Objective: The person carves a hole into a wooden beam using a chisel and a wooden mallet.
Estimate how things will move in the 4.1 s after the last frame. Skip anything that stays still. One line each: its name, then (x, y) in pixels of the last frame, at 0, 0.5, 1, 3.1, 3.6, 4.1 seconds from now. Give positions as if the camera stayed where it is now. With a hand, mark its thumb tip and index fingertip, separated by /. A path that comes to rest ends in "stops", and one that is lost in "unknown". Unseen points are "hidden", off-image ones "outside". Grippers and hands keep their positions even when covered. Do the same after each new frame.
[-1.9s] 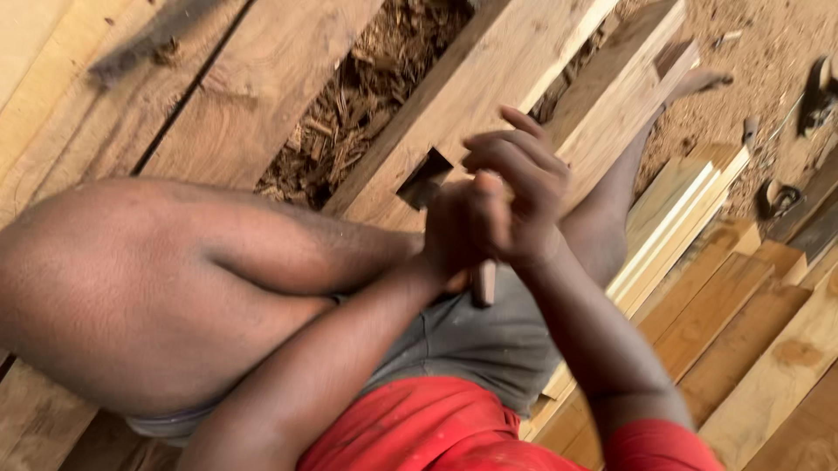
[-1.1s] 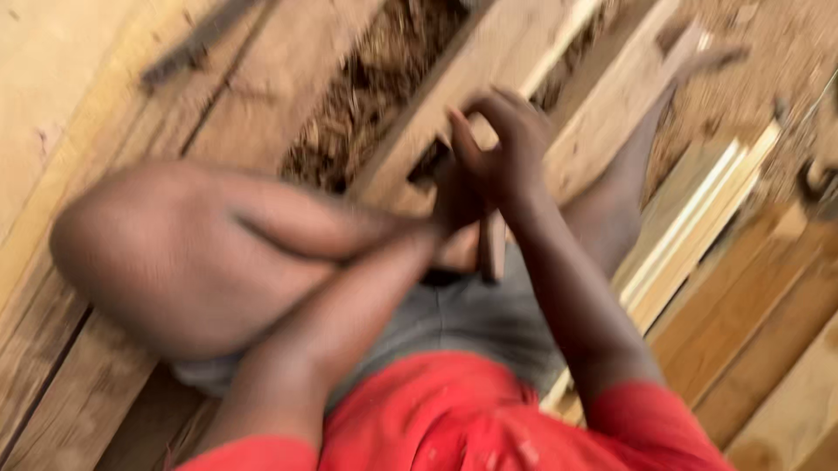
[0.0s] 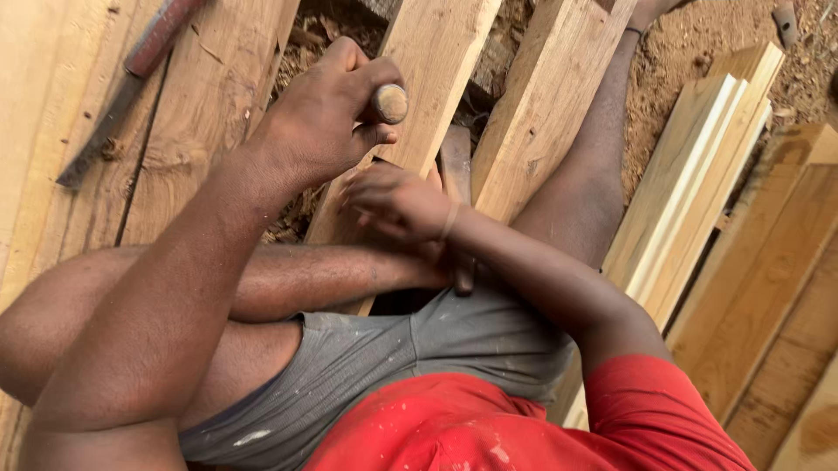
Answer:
wooden-handled chisel: (385, 106) (433, 121) (369, 148) hidden (410, 121) hidden
left hand: (393, 134)/(391, 85) (462, 152)/(449, 135) (450, 189)/(448, 161) (439, 148)/(432, 137) (433, 143)/(430, 133) (438, 165)/(436, 145)
right hand: (372, 216)/(346, 198) (492, 125)/(477, 120) (347, 138)/(357, 127) unknown

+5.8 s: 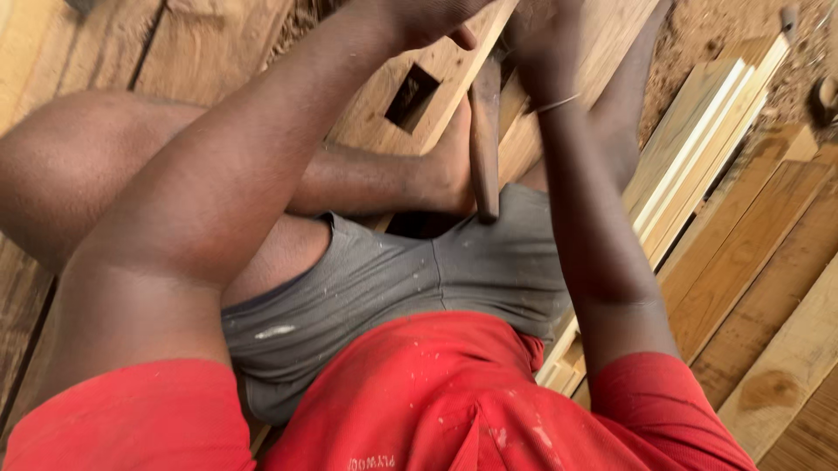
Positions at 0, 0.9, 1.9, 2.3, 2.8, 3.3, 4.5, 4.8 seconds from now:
wooden-handled chisel: hidden (468, 46) (463, 48) (468, 46) (497, 36) (504, 10) (415, 64) (417, 67)
wooden mallet: (486, 131) (508, 126) (749, 96) (762, 97) (631, 84) (496, 128) (429, 149) (429, 149)
left hand: outside (498, 64)/(494, 31) (481, 64)/(481, 36) (488, 68)/(465, 58) (513, 65)/(502, 54) (524, 41)/(490, 13) (538, 69)/(524, 57) (526, 64)/(511, 69)
right hand: (491, 31)/(496, 8) (520, 141)/(517, 121) (610, 112)/(617, 130) (619, 117)/(632, 132) (540, 152)/(570, 154) (497, 179)/(492, 185) outside/(441, 0) (427, 22)/(432, 23)

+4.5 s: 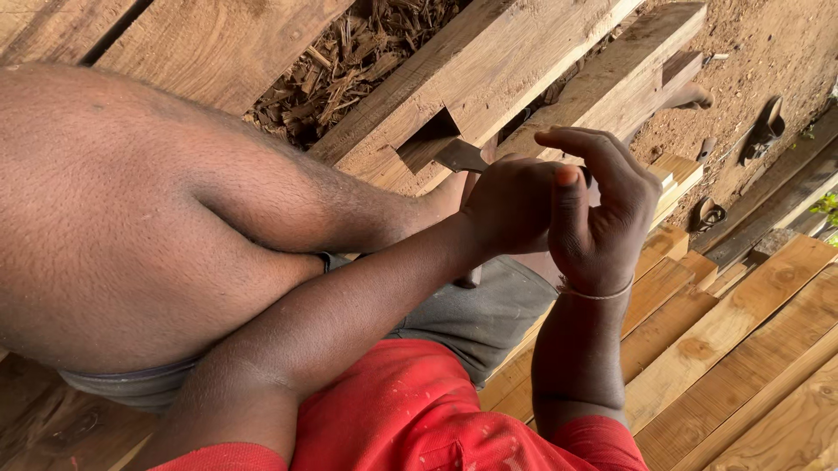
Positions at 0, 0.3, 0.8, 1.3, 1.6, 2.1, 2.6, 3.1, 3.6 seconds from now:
wooden-handled chisel: (474, 161) (469, 155) (451, 159) (435, 162) (447, 156) (453, 169) (458, 153) (470, 156) (552, 77)
left hand: (581, 212)/(573, 193) (569, 196)/(552, 189) (543, 191)/(532, 175) (540, 193)/(523, 173) (532, 194)/(518, 172) (560, 190)/(544, 183) (546, 190)/(534, 182) (547, 176)/(537, 149) (588, 117)/(563, 98)
right hand: (560, 156)/(548, 142) (523, 154)/(518, 142) (510, 154)/(498, 150) (491, 158)/(481, 150) (489, 150)/(487, 146) (543, 137)/(531, 126) (535, 153)/(522, 121) (485, 138)/(498, 128) (538, 60)/(559, 39)

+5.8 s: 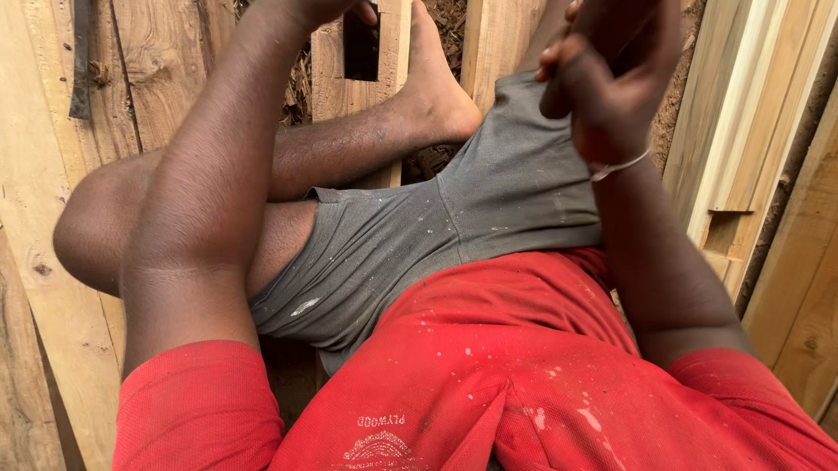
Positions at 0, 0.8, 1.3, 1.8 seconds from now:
wooden mallet: (602, 33) (575, 35) (553, 30) (536, 22)
right hand: (554, 57)/outside (530, 20)/(563, 18) (515, 19)/(537, 29) (511, 21)/outside

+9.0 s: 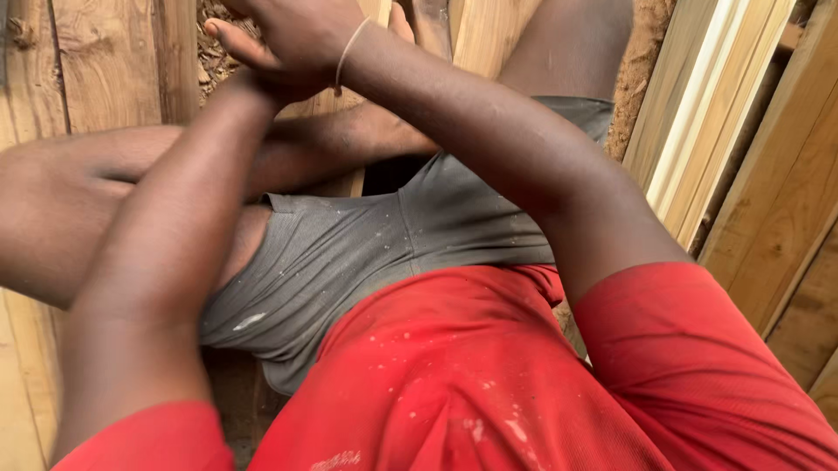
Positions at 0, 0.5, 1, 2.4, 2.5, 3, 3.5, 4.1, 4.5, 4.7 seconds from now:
wooden-handled chisel: hidden hidden hidden hidden hidden hidden hidden hidden (308, 91) (248, 47)
left hand: (361, 70)/(365, 64) (358, 81)/(354, 36) (353, 70)/(357, 41) (351, 88)/(355, 72) (354, 104)/(354, 74) (352, 87)/(350, 61) (355, 99)/(350, 76) (337, 130)/(339, 116) (341, 96)/(329, 90) (304, 47)/(290, 44)
right hand: (196, 26)/(233, 25) (228, 62)/(267, 57) (226, 62)/(262, 60) (205, 59)/(255, 61) (218, 83)/(278, 75) (205, 48)/(243, 51) (226, 58)/(248, 38) (231, 116)/(265, 95) (308, 17)/(300, 18) outside

